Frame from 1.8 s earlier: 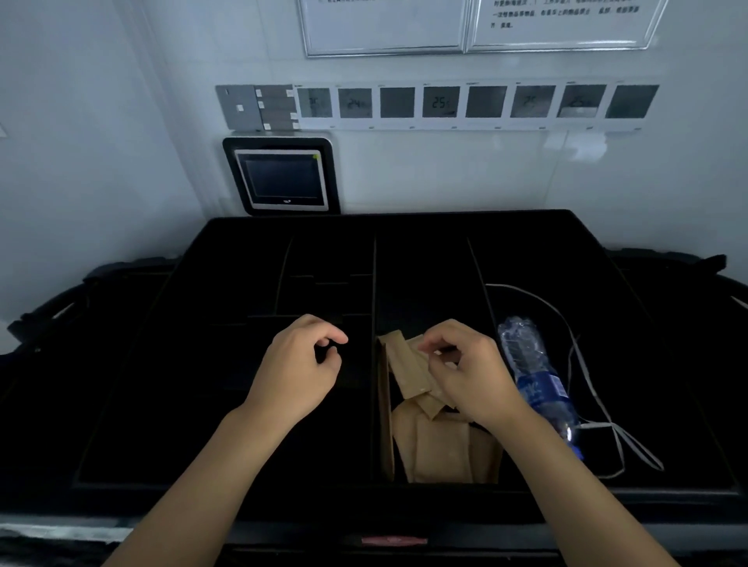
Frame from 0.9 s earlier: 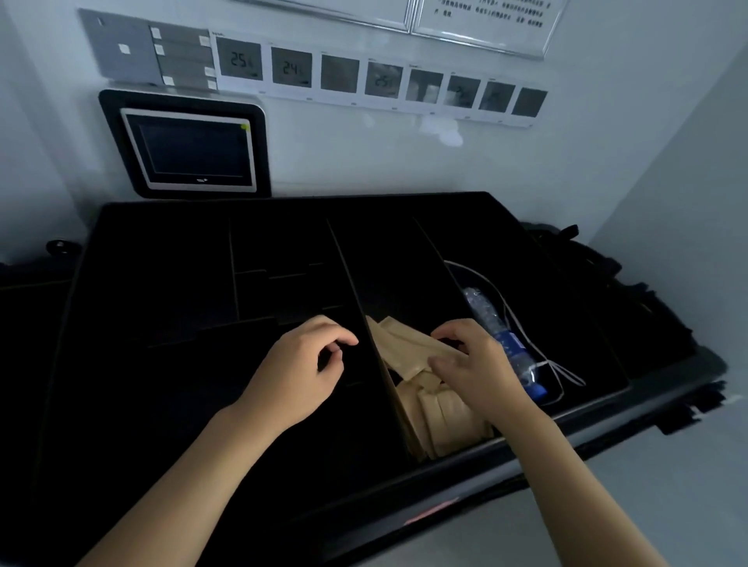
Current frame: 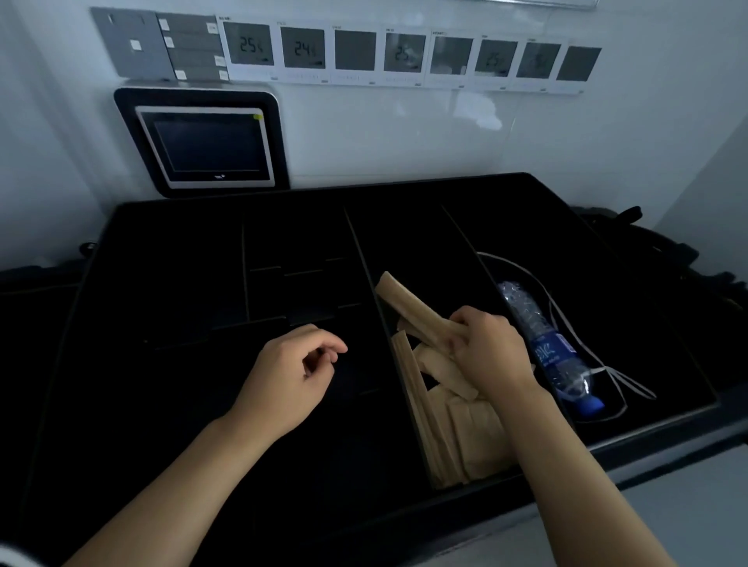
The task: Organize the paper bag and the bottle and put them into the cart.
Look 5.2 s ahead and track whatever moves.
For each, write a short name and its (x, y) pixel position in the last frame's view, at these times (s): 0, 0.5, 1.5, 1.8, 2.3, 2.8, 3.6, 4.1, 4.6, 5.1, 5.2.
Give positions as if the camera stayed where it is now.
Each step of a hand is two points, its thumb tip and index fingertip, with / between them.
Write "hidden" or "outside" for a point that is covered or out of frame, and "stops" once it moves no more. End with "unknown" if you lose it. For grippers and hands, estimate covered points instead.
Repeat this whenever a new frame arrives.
medium narrow brown paper packet: (418, 313) (431, 309) (361, 335) (352, 320) (358, 355) (302, 457) (228, 518) (244, 536) (220, 538) stops
medium narrow brown paper packet: (423, 309) (444, 288) (349, 236) (346, 284) (312, 347) (260, 442) (114, 460) (100, 462) (34, 541) (17, 556) (18, 556)
left hand: (325, 359)/(347, 353) (313, 347)/(333, 336) (344, 345)/(351, 336) (323, 332)/(306, 300) (332, 349)/(328, 330) (253, 429)/(237, 438) (103, 536)/(127, 511) outside/(145, 557) (42, 546)/(76, 529) (42, 544)/(80, 528) (44, 540)/(82, 525)
right hand: (458, 335)/(450, 324) (481, 307)/(470, 293) (391, 275)/(382, 245) (412, 302)/(386, 283) (381, 373)/(370, 340) (306, 422)/(289, 414) (225, 416)/(195, 418) (225, 422)/(197, 418) (201, 477)/(161, 488) (196, 485)/(157, 490) (198, 484)/(165, 486)

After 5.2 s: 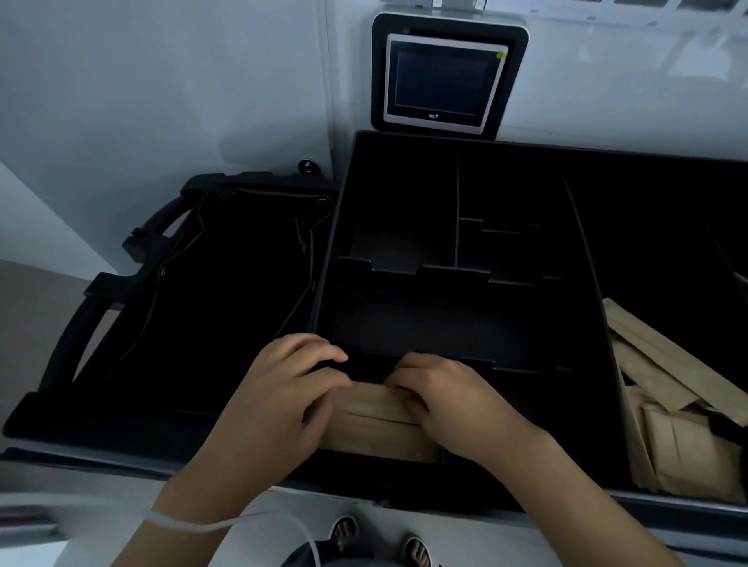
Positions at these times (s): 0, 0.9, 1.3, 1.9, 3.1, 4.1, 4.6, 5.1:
medium narrow brown paper packet: (372, 402) (410, 406) stops
long brown paper packet: (678, 360) (678, 360) (659, 349) (644, 337) (582, 316) (402, 285) (430, 338) (418, 339)
long brown paper packet: (632, 430) (632, 430) (632, 430) (632, 430) (632, 430) (638, 269) (473, 272) (400, 305)
left hand: (331, 391)/(346, 390) (509, 324)/(530, 324) (561, 323)/(585, 317) (562, 326)/(591, 321) (543, 288)/(550, 281) (342, 257)/(363, 246) (374, 324)/(390, 316) (418, 355)/(405, 337)
right hand: (408, 391)/(380, 382) (610, 380)/(605, 355) (678, 389)/(689, 355) (708, 382)/(689, 357) (658, 392)/(635, 376) (632, 266)/(627, 245) (483, 265)/(464, 255) (431, 303)/(410, 292)

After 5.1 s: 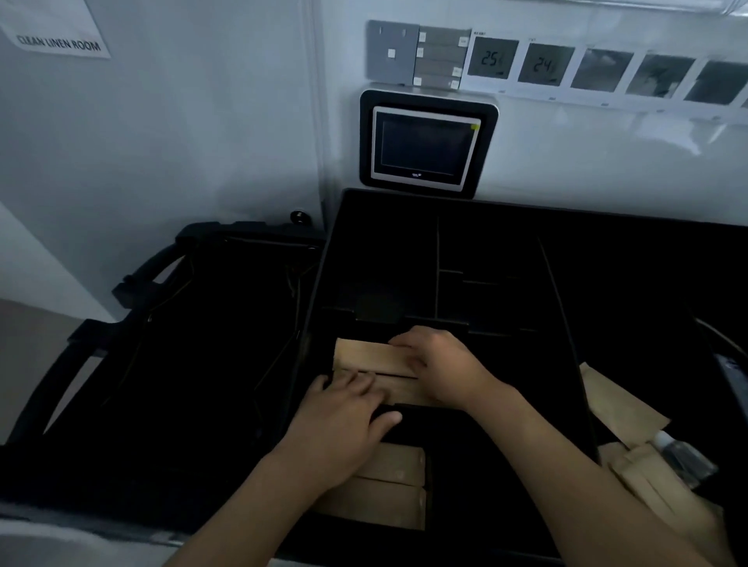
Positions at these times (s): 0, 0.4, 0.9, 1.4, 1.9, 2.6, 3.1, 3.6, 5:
long brown paper packet: (400, 390) (401, 391) (413, 393) (411, 394) (407, 393) (402, 390) (403, 388) (407, 389) (466, 420)
long brown paper packet: (380, 357) (399, 360) (392, 364) (391, 361) (390, 361) (387, 364) (387, 363) (389, 363) (457, 390)
left hand: (396, 409)/(387, 389) (379, 392)/(371, 400) (388, 401)/(385, 382) (382, 397)/(382, 390) (372, 389)/(370, 393) (373, 393)/(368, 408) (374, 394)/(371, 401) (376, 397)/(380, 399) (432, 368)/(439, 341)
right hand: (412, 353)/(392, 342) (460, 399)/(445, 361) (455, 379)/(432, 372) (441, 394)/(431, 373) (444, 385)/(432, 380) (432, 404)/(434, 380) (435, 382)/(424, 373) (442, 375)/(430, 375) (524, 357)/(517, 336)

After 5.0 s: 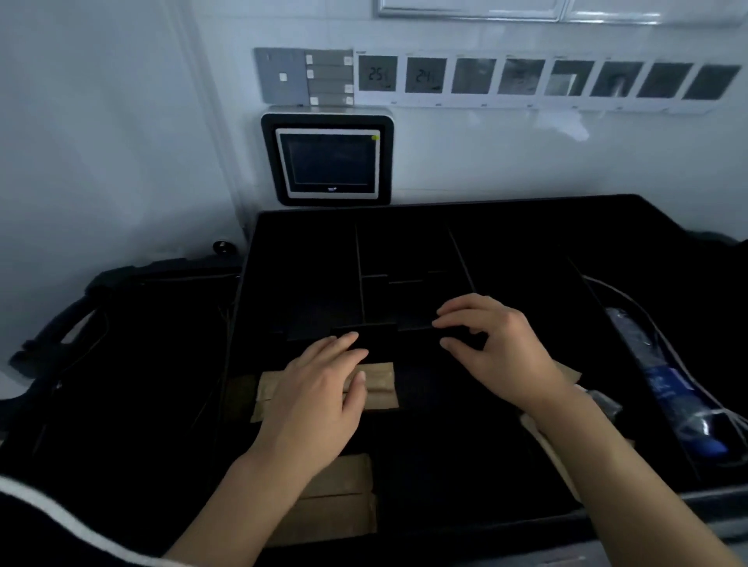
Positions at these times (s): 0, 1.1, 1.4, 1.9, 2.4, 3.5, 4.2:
small padded brown paper packet: hidden (575, 433) (588, 406) (579, 385) (524, 362) (490, 375) (496, 380)
small flat brown paper packet: (566, 374) (566, 374) (566, 374) (566, 374) hidden (559, 347) (527, 355)
left hand: (358, 372)/(364, 345) (506, 390)/(521, 370) (499, 386)/(518, 371) (508, 384)/(519, 356) (495, 360)/(494, 358) (460, 336)/(472, 343) (464, 343)/(476, 353)
right hand: (443, 344)/(434, 325) (562, 455)/(558, 392) (586, 420)/(567, 392) (563, 391)/(577, 399) (552, 381)/(547, 358) (567, 353)/(570, 342) (549, 440)/(559, 407)

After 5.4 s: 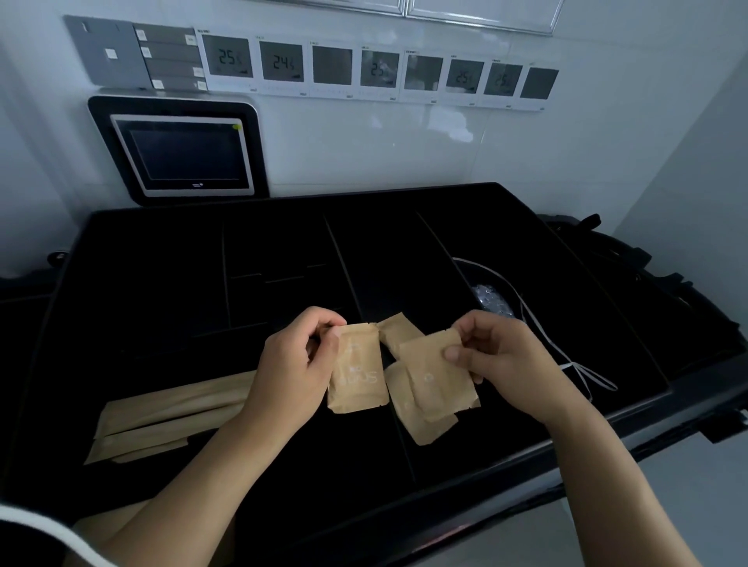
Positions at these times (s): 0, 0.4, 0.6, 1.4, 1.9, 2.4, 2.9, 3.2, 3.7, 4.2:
small padded brown paper packet: (356, 368) (311, 412) (280, 455) (292, 497) (300, 496) (293, 497) (287, 492) stops
small padded brown paper packet: (439, 374) (375, 382) (347, 424) (346, 472) (345, 478) (344, 475) stops
small flat brown paper packet: (399, 332) (399, 332) (399, 332) (399, 332) (399, 332) (399, 332) (399, 332) (399, 332) (380, 325) (369, 300)
small flat brown paper packet: (415, 412) (415, 412) (415, 412) (415, 412) (415, 412) (415, 412) (415, 412) (415, 412) (415, 397) (398, 334)
left hand: (336, 330)/(346, 330) (307, 353)/(320, 359) (279, 401)/(288, 398) (269, 464)/(276, 461) (274, 488)/(285, 460) (290, 478)/(296, 449) (324, 382)/(333, 359) (343, 345)/(356, 326) (302, 324)/(317, 307) (300, 329)/(316, 311)
right hand: (446, 351)/(450, 349) (394, 358)/(394, 344) (363, 393)/(344, 373) (363, 421)/(347, 423) (339, 474)/(337, 450) (355, 458)/(328, 441) (401, 366)/(393, 347) (412, 376)/(414, 326) (399, 396)/(391, 311) (395, 330)/(399, 322)

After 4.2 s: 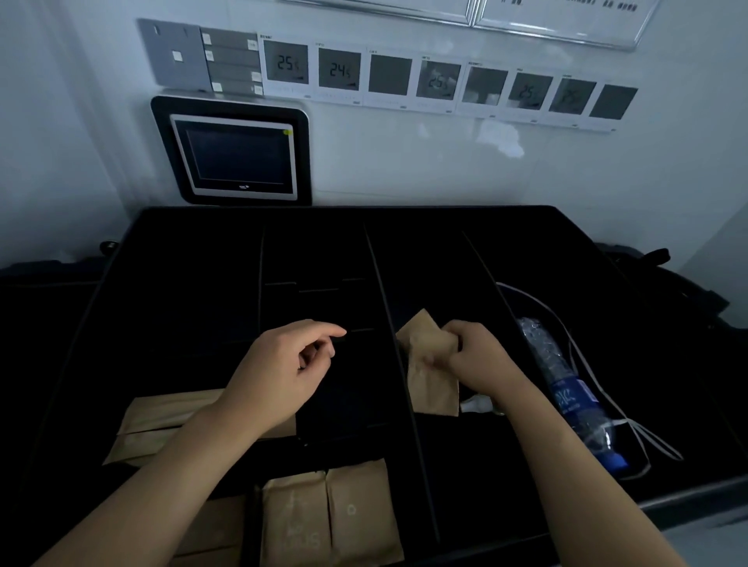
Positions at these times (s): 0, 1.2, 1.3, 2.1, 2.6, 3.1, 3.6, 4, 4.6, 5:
small flat brown paper packet: (408, 337) (289, 278) (290, 284) (294, 397) (296, 399) (300, 408) (318, 415) (309, 428) (314, 434) (314, 434)
small flat brown paper packet: (432, 368) (326, 318) (332, 313) (349, 390) (347, 394) (356, 391) (360, 393) (361, 394) stops
left hand: (328, 349)/(347, 332) (292, 301)/(303, 296) (287, 306)/(293, 293) (306, 378)/(300, 365) (297, 390)/(295, 360) (321, 385)/(337, 361) (332, 397)/(364, 394) (350, 395)/(368, 389) (299, 411)/(305, 408) (361, 384)/(375, 372)
right hand: (427, 358)/(433, 350) (344, 308)/(350, 303) (352, 299)/(357, 299) (360, 353)/(337, 338) (367, 358)/(351, 355) (373, 320)/(369, 296) (380, 308)/(374, 288) (379, 306)/(370, 290) (421, 333)/(408, 292) (505, 419)/(471, 390)

